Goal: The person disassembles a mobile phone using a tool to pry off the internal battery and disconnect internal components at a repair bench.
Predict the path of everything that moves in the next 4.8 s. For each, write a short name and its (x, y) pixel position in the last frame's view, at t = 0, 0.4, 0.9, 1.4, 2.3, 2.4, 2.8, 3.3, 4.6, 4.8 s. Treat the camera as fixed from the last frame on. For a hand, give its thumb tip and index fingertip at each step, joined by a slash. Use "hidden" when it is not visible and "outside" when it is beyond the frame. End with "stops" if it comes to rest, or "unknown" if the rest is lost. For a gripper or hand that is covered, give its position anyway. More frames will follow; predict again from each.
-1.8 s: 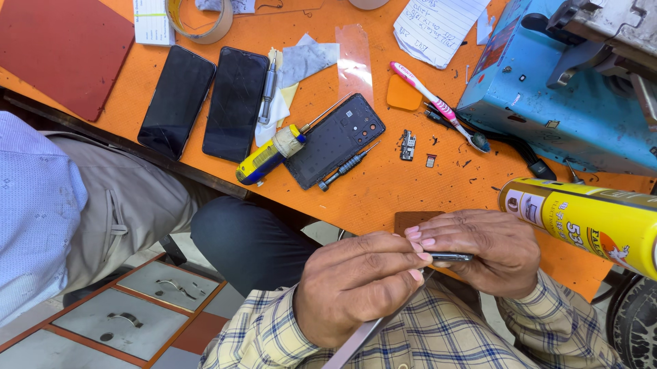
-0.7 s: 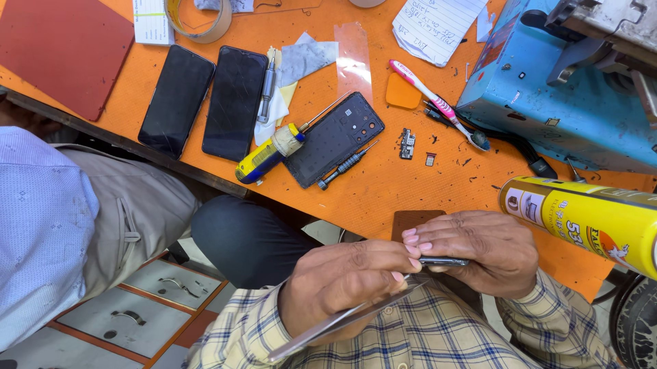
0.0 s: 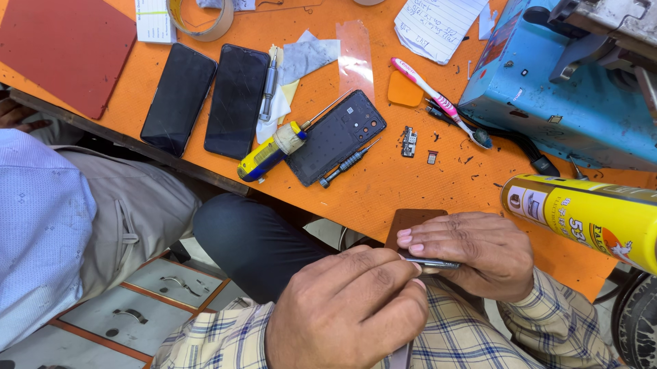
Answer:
partly disassembled black phone: (429, 261) (437, 260) (447, 262) (449, 260) (443, 233) (445, 233) (437, 235) (432, 240) (465, 262) (463, 264)
long metal tweezers: (400, 355) (369, 338) (355, 320) (362, 290) (354, 201) (355, 203) (335, 212) (314, 246) (390, 334) (391, 330)
left hand: (418, 303)/(415, 295) (420, 292)/(411, 279) (423, 288)/(414, 277) (421, 283)/(412, 269) (354, 213)/(352, 205) (354, 213)/(354, 203) (352, 213)/(356, 200) (354, 230)/(350, 220) (441, 302)/(441, 282) (437, 300)/(439, 278)
right hand: (417, 265)/(415, 244) (420, 262)/(422, 239) (425, 265)/(428, 241) (428, 257)/(431, 237) (444, 236)/(440, 218) (444, 236)/(441, 217) (440, 232)/(438, 215) (432, 245)/(429, 227) (450, 265)/(448, 244) (450, 268)/(448, 246)

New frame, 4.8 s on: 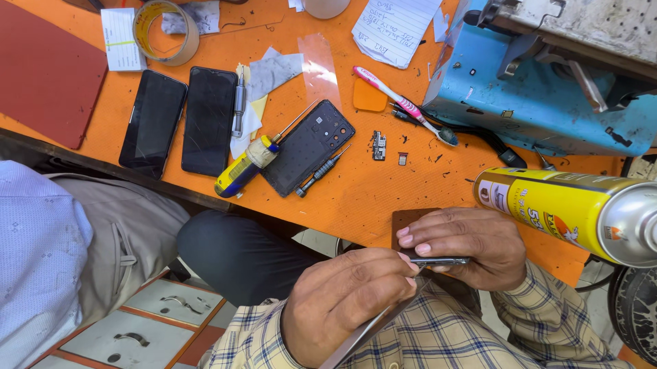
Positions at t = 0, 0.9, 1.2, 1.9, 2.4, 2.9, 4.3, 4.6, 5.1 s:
partly disassembled black phone: (436, 260) (439, 258) (439, 254) (430, 258) (439, 252) (438, 252) (420, 256) (420, 261) (419, 263)
long metal tweezers: (364, 332) (369, 340) (346, 307) (395, 347) (349, 316) (340, 288) (317, 339) (333, 334) (358, 347)
left hand: (408, 299)/(405, 278) (420, 288)/(411, 282) (414, 285)/(404, 271) (413, 294)/(407, 283) (418, 280)/(409, 269) (403, 277)/(396, 261) (370, 307)/(356, 291) (394, 304)/(381, 287) (395, 302)/(386, 289)
right hand: (425, 266)/(421, 245) (417, 262)/(416, 241) (415, 261)/(416, 237) (414, 261)/(411, 243) (418, 250)/(415, 235) (418, 250)/(416, 235) (411, 258)/(407, 238) (406, 267)/(405, 241) (405, 268)/(402, 243)

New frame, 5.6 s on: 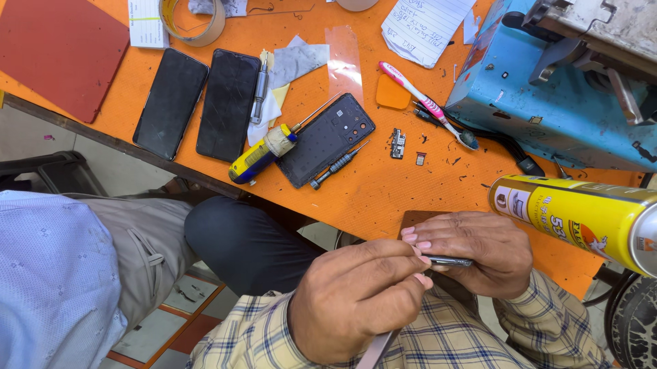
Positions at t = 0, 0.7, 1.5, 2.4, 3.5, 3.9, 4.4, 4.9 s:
long metal tweezers: (380, 346) (356, 311) (353, 300) (363, 334) (381, 350) (353, 331) (354, 304) (359, 284)
left hand: (422, 294)/(413, 287) (434, 279)/(413, 274) (419, 278)/(403, 265) (429, 291)/(417, 280) (419, 302)/(407, 296) (427, 291)/(406, 287) (433, 287)/(419, 275) (418, 283)/(406, 268)
right hand: (422, 266)/(422, 241) (428, 253)/(429, 234) (429, 251)/(428, 234) (422, 259)/(422, 237) (419, 269)/(418, 246) (424, 271)/(425, 244) (424, 272)/(426, 245) (426, 266)/(429, 242)

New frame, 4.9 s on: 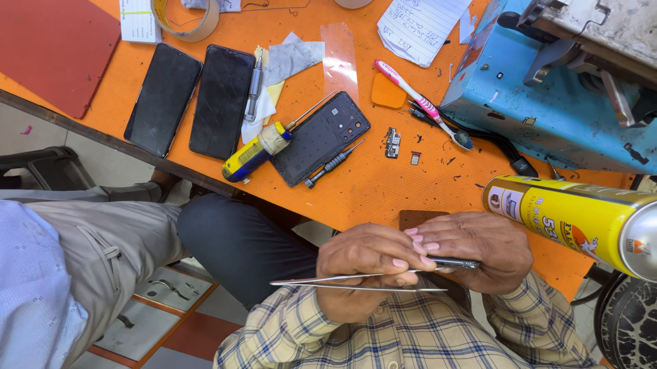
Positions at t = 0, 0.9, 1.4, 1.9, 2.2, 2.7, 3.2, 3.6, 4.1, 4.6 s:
partly disassembled black phone: (450, 263) (452, 245) (437, 260) (442, 245) (435, 251) (440, 254) (439, 252) (436, 242) (467, 218) hidden
long metal tweezers: (357, 283) (339, 256) (305, 294) (318, 314) (340, 351) (269, 312) (236, 293) (220, 284) (513, 240) hidden
left hand: (416, 282)/(405, 267) (346, 217)/(336, 226) (344, 264)/(334, 258) (386, 294)/(370, 280) (398, 315)/(394, 298) (34, 39)/(38, 38) outside outside outside/(65, 117) unknown
right hand: (424, 265)/(427, 241) (444, 250)/(441, 227) (436, 259)/(431, 243) (441, 247)/(435, 233) (435, 254)/(430, 238) (437, 254)/(433, 237) (440, 253)/(433, 238) (434, 246)/(428, 231) (432, 191)/(430, 176) (447, 227)/(444, 214)

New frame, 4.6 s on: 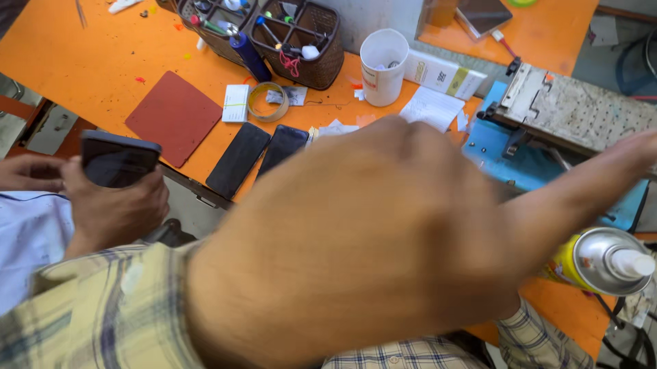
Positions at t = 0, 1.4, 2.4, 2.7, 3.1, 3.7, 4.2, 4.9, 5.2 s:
partly disassembled black phone: hidden (441, 266) (442, 282) (444, 279) (446, 278) (450, 276) (444, 278) (438, 282) (443, 280)
long metal tweezers: hidden (355, 293) (397, 325) (370, 315) (367, 305) (372, 285) (359, 294) (397, 324) (366, 318)
left hand: (502, 207)/(627, 129) (418, 282)/(413, 265) (419, 295)/(419, 280) (424, 290)/(418, 278) (422, 286)/(421, 276) (422, 288)/(416, 274) (413, 286)/(403, 272) (415, 290)/(411, 283) (420, 291)/(421, 279)
right hand: (451, 252)/(447, 240) (435, 268)/(433, 251) (423, 287)/(424, 263) (423, 283)/(425, 262) (425, 282)/(427, 262) (430, 277)/(431, 260) (424, 278)/(425, 261) (419, 283)/(420, 263) (422, 283)/(424, 262)

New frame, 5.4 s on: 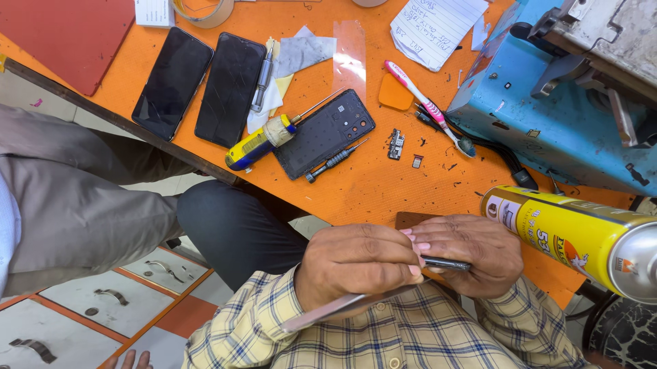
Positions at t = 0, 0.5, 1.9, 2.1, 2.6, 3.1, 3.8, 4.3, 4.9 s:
partly disassembled black phone: (442, 263) (446, 258) (428, 259) (432, 262) (437, 261) (442, 256) (438, 250) (435, 240) hidden
long metal tweezers: (344, 305) (352, 279) (322, 330) (344, 334) (377, 350) (349, 265) (342, 233) (348, 277) (348, 277)
left hand: (417, 282)/(413, 273) (412, 283)/(412, 267) (378, 295)/(373, 276) (406, 301)/(401, 281) (416, 297)/(411, 287) (414, 273)/(403, 262) (348, 202)/(352, 188) (364, 211)/(377, 186) outside
right hand: (418, 262)/(422, 241) (426, 251)/(425, 236) (417, 254)/(418, 237) (415, 260)/(417, 241) (418, 260)/(419, 240) (426, 250)/(426, 235) (432, 251)/(428, 232) (432, 244)/(427, 229) (447, 248)/(440, 227)

